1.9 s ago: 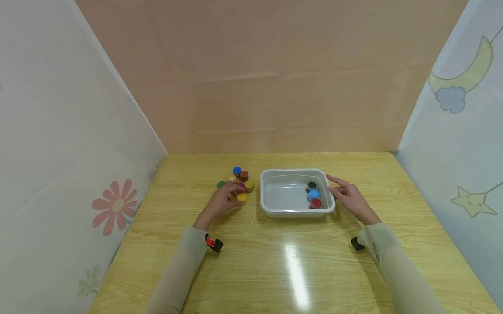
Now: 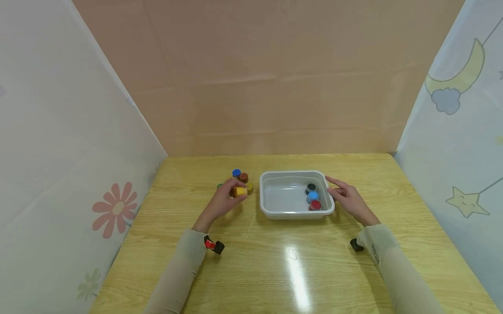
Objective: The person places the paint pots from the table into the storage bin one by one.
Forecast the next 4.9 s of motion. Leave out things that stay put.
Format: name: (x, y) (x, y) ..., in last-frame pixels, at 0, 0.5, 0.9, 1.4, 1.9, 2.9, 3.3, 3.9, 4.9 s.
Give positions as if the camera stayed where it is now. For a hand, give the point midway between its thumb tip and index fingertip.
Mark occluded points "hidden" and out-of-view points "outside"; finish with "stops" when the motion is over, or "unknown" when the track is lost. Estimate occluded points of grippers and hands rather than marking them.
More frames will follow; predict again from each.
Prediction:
yellow paint pot: (240, 192) (245, 188) (253, 187) (265, 184) (278, 181) (296, 183) (299, 185) (300, 187) (301, 189)
left hand: (249, 193) (254, 190) (263, 187) (273, 185) (285, 181) (304, 185) (308, 185) stops

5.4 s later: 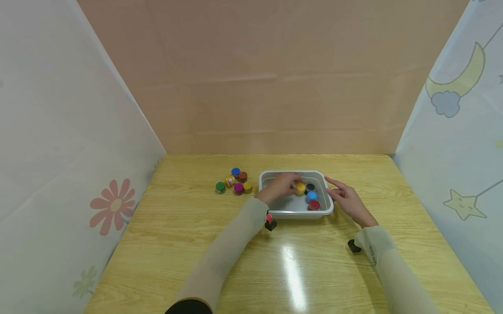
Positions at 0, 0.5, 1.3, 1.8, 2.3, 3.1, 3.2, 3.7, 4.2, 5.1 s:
green paint pot: (220, 188) (220, 188) (220, 188) (220, 188) (220, 187) (222, 182) (223, 181) (233, 178) (241, 179) (252, 180)
left hand: (306, 189) (290, 179) (230, 181) (224, 187) (225, 188) (229, 184) (231, 182) (242, 179) (249, 181) (262, 182)

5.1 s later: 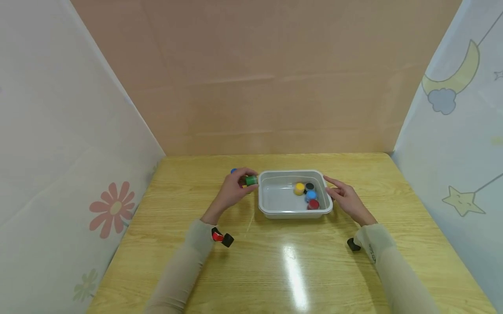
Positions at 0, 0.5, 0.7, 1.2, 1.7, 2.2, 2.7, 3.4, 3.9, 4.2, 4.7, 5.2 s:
green paint pot: (251, 181) (262, 179) (267, 179) (274, 180) (282, 181) (287, 183) (295, 187) (299, 195) stops
left hand: (261, 182) (273, 180) (277, 180) (282, 180) (289, 181) (297, 185) (304, 190) (308, 198) stops

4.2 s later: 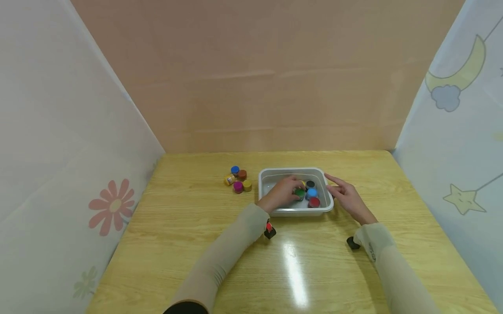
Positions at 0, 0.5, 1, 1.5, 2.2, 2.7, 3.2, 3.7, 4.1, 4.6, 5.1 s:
left hand: (308, 196) (309, 195) (309, 195) (309, 195) (308, 194) (302, 186) (273, 179) (245, 186) stops

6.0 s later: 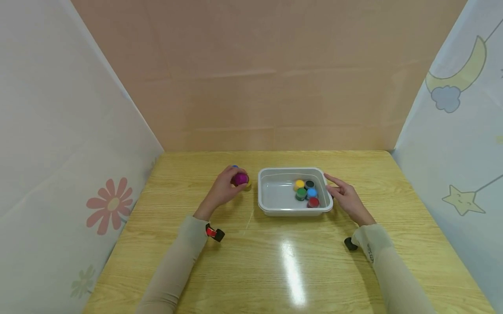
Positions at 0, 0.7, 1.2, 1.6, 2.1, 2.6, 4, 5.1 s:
magenta paint pot: (240, 179) (248, 180) (262, 181) (274, 184) (286, 187) (294, 190) (303, 201) (304, 202)
left hand: (250, 181) (257, 182) (272, 183) (283, 185) (295, 190) (303, 192) (311, 205) (312, 205)

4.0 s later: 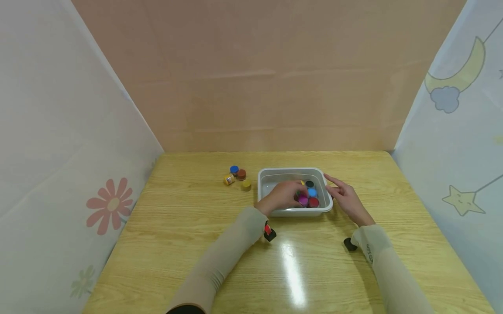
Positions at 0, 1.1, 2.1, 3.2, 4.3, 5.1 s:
dark blue paint pot: (234, 170) (234, 170) hidden (234, 170) (234, 162) (243, 161)
left hand: (311, 205) (311, 205) (255, 161) (241, 168) (242, 160) (250, 160)

